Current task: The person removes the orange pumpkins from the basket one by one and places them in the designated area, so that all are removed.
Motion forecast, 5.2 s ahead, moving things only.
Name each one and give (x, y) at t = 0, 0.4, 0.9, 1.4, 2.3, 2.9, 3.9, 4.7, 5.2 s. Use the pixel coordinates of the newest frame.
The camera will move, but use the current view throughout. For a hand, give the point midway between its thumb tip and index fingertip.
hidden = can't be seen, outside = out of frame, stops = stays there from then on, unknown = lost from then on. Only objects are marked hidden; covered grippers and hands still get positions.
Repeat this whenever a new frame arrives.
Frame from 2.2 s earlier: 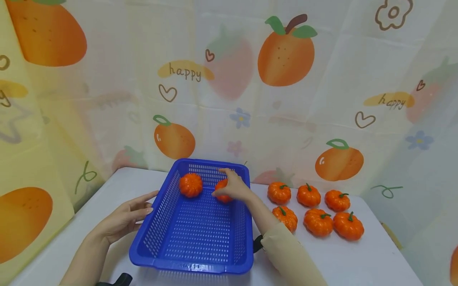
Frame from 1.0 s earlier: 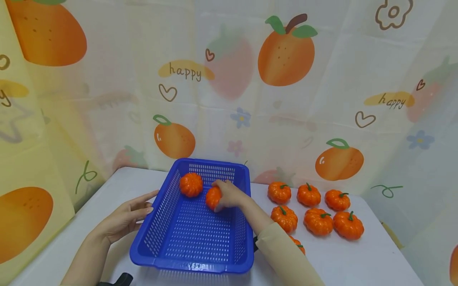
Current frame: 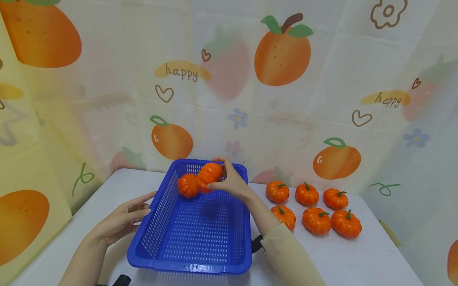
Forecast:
small orange pumpkin: (210, 176) (213, 168) (240, 160) (269, 156) (314, 190) (329, 233) (331, 255) stops
right hand: (206, 173) (213, 165) (239, 161) (270, 157) (310, 187) (325, 228) (328, 250) (328, 247) (331, 244)

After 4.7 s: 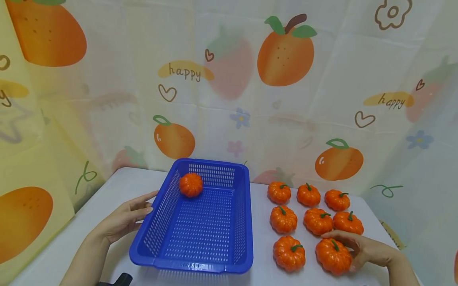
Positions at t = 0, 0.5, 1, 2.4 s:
right hand: (330, 248) (332, 245) (333, 231) (229, 142)

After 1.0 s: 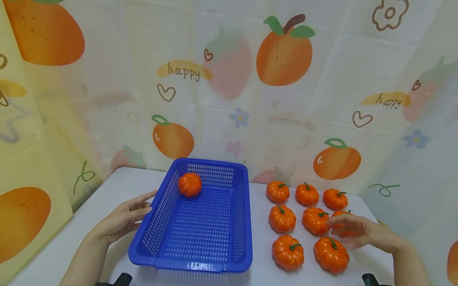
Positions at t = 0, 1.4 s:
right hand: (331, 230) (228, 142)

